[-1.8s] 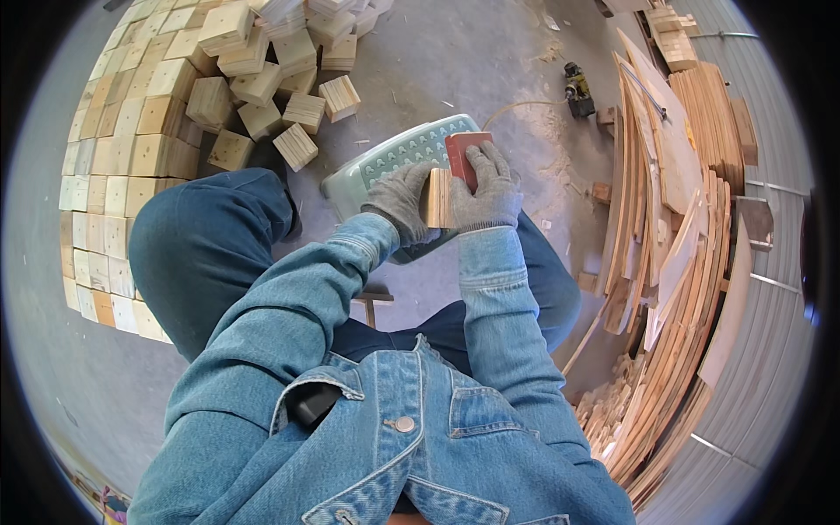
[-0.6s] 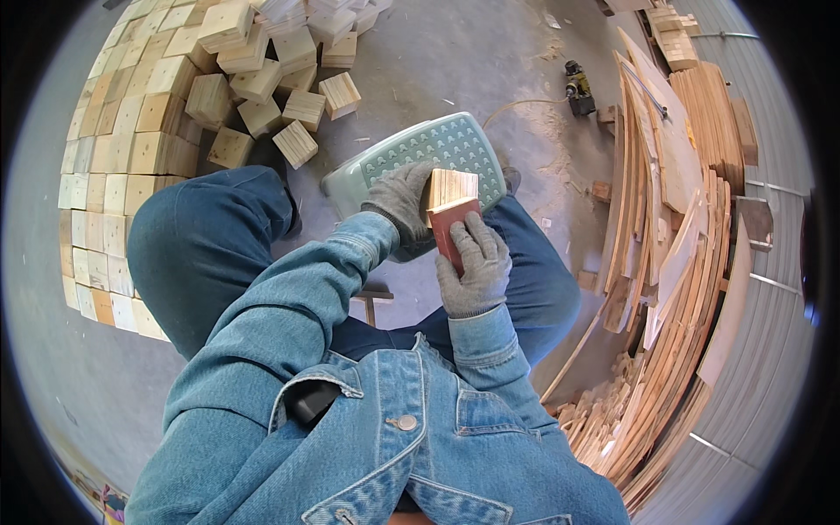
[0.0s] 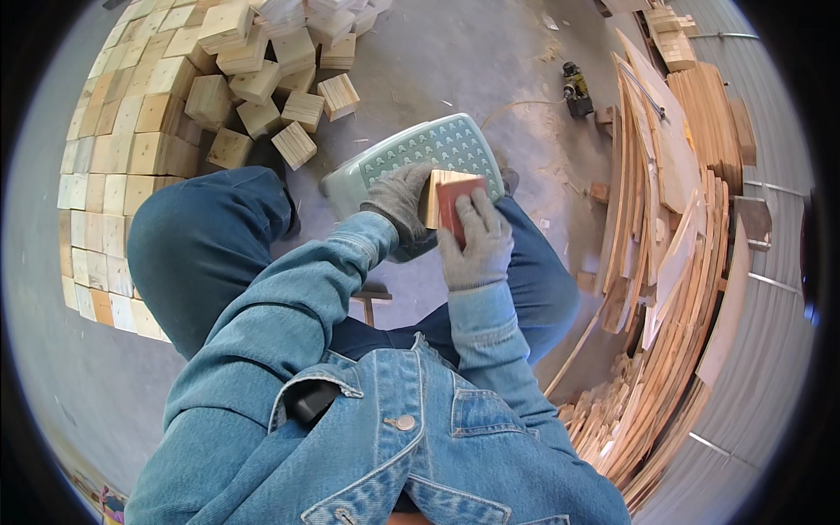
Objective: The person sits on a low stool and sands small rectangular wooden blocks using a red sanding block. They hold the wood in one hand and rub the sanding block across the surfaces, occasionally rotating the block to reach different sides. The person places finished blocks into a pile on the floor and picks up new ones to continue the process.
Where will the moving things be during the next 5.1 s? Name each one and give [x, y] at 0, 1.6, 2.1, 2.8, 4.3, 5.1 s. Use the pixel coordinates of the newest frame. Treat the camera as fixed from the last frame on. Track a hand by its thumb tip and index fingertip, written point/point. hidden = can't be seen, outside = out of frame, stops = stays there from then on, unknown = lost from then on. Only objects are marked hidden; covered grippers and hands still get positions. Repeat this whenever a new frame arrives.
red sanding block: [458, 206] [463, 214] [467, 155] [469, 182] [466, 239] [458, 240]
right hand: [444, 235]/[461, 202] [449, 238]/[467, 206] [452, 182]/[469, 153] [452, 205]/[469, 174] [451, 264]/[469, 233] [444, 268]/[462, 233]

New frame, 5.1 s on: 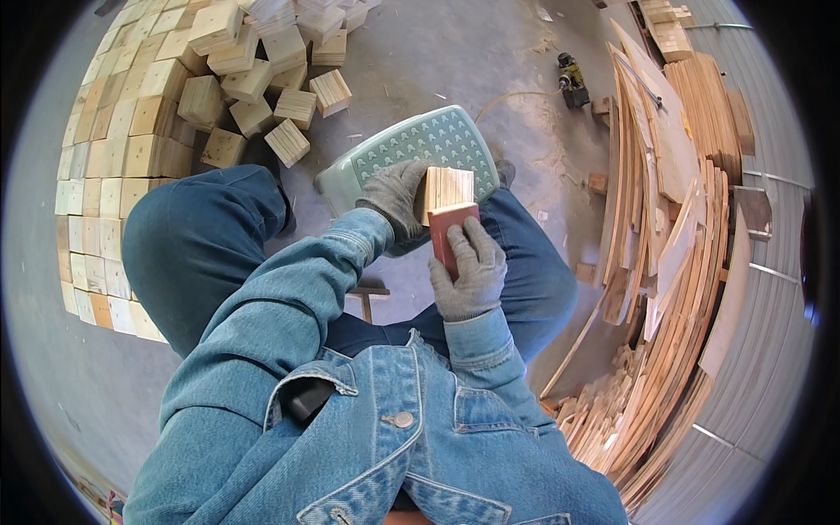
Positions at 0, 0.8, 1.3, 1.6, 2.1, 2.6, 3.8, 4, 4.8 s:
small wooden block: [446, 190] [441, 187] [435, 197] [438, 196] [443, 195] [427, 185] [411, 178] [418, 182] [425, 189]
red sanding block: [451, 232] [447, 209] [461, 149] [471, 173] [486, 234] [483, 230] [474, 227] [471, 230] [476, 166]
left hand: [435, 220]/[429, 167] [433, 219]/[428, 169] [437, 226]/[427, 166] [436, 225]/[425, 165] [437, 225]/[428, 165] [424, 219]/[411, 151] [392, 192]/[387, 144] [405, 143]/[421, 149] [425, 218]/[414, 160]
right hand: [438, 261]/[455, 225] [434, 237]/[449, 203] [451, 175]/[464, 146] [455, 199]/[474, 167] [470, 245]/[501, 218] [472, 238]/[501, 216] [463, 237]/[489, 214] [457, 243]/[482, 217] [460, 194]/[480, 163]

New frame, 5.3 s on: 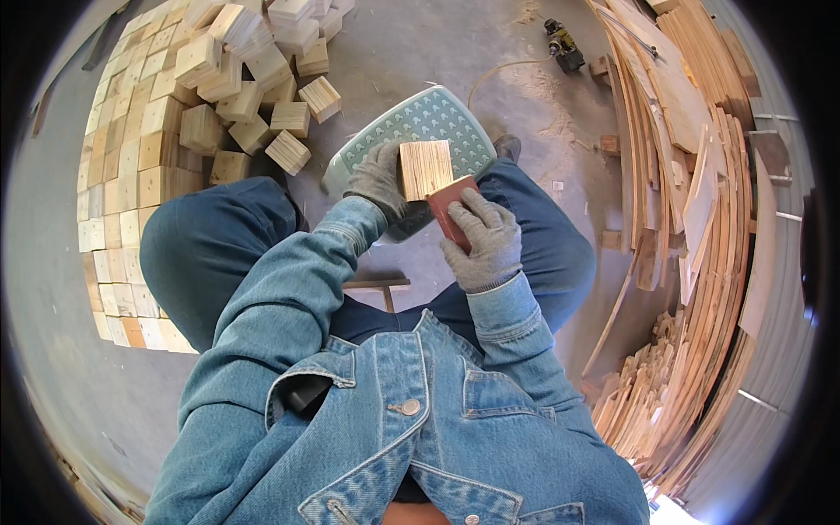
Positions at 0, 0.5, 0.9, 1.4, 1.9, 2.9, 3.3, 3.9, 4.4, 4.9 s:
red sanding block: [454, 209] [495, 190] [488, 190] [476, 156] [530, 177] [452, 178] [460, 177] [478, 173] [478, 169] [489, 169]
right hand: [449, 240]/[455, 204] [477, 218]/[491, 187] [469, 215]/[481, 185] [456, 187]/[471, 155] [508, 200]/[525, 171] [443, 206]/[454, 170] [450, 203]/[462, 168] [463, 204]/[475, 170] [463, 202]/[475, 167] [473, 197]/[489, 162]

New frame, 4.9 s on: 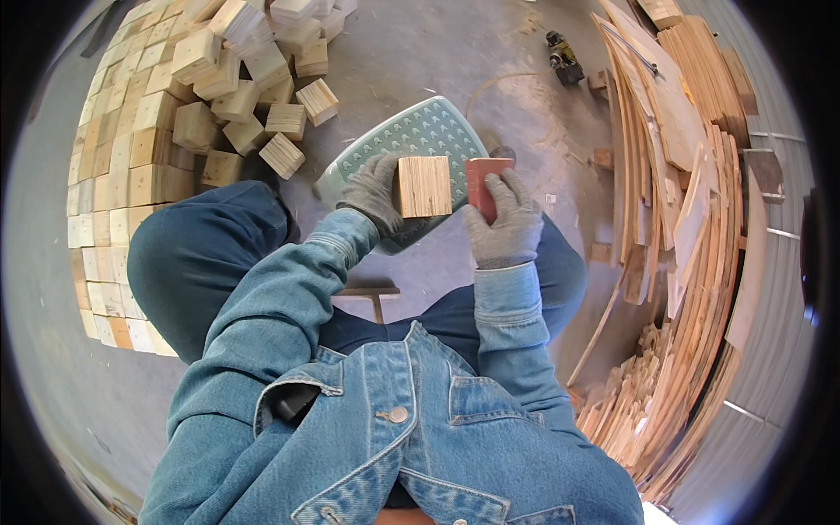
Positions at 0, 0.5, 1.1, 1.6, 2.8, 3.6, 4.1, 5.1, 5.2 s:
red sanding block: [487, 185] [442, 148] [457, 211] [463, 198] [438, 143] [423, 135] [429, 230] [458, 155] [460, 128]
left hand: [418, 215]/[400, 155] [426, 215]/[412, 162] [430, 213]/[416, 169] [429, 214]/[415, 165] stops
right hand: [469, 212]/[487, 179] [428, 175]/[444, 138] [441, 235]/[459, 199] [448, 223]/[466, 186] [428, 170]/[440, 136] [412, 165]/[420, 129] [421, 260]/[430, 222] [448, 180]/[460, 146] [450, 155]/[465, 124]

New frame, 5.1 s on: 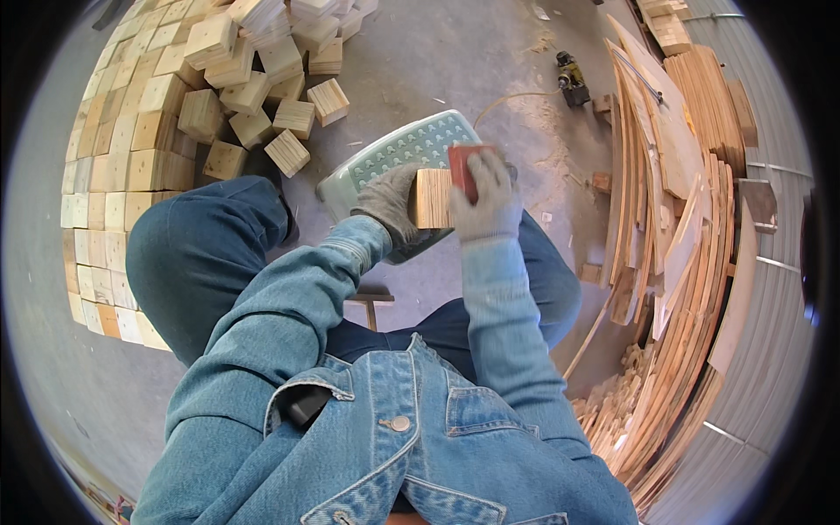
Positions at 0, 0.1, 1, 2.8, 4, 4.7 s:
small wooden block: [433, 198] [436, 197] [432, 199] [442, 191] [438, 195] [445, 170]
red sanding block: [467, 169] [470, 143] [461, 145] [446, 229] [468, 215] [453, 206]
left hand: [437, 226]/[424, 173] [436, 224]/[424, 172] [435, 227]/[424, 171] [438, 222]/[428, 173] [430, 227]/[402, 159] [413, 208]/[401, 156]
right hand: [455, 193]/[470, 161] [458, 169]/[476, 139] [451, 170]/[464, 140] [436, 258]/[447, 220] [464, 213]/[477, 193] [450, 207]/[462, 184]

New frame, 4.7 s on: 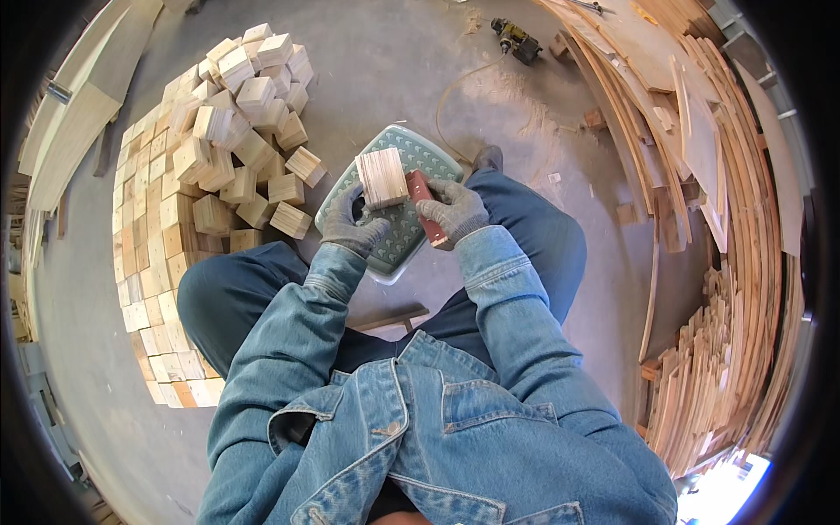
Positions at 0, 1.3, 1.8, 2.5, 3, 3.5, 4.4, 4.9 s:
red sanding block: [427, 206] [428, 200] [431, 197] [430, 197] [432, 200] [438, 198] [402, 149] [414, 213]
left hand: [387, 222]/[364, 184] [390, 183]/[379, 178] [372, 170]/[361, 169] [310, 143]/[310, 145] [305, 157]/[281, 147] [376, 203]/[344, 156] [403, 211]/[374, 170] [404, 211]/[378, 169]
right hand: [421, 207]/[429, 183] [421, 208]/[436, 183] [426, 208]/[439, 183] [423, 209]/[437, 182] [422, 212]/[438, 184] [427, 209]/[442, 180] [398, 173]/[402, 143] [411, 241]/[410, 207]

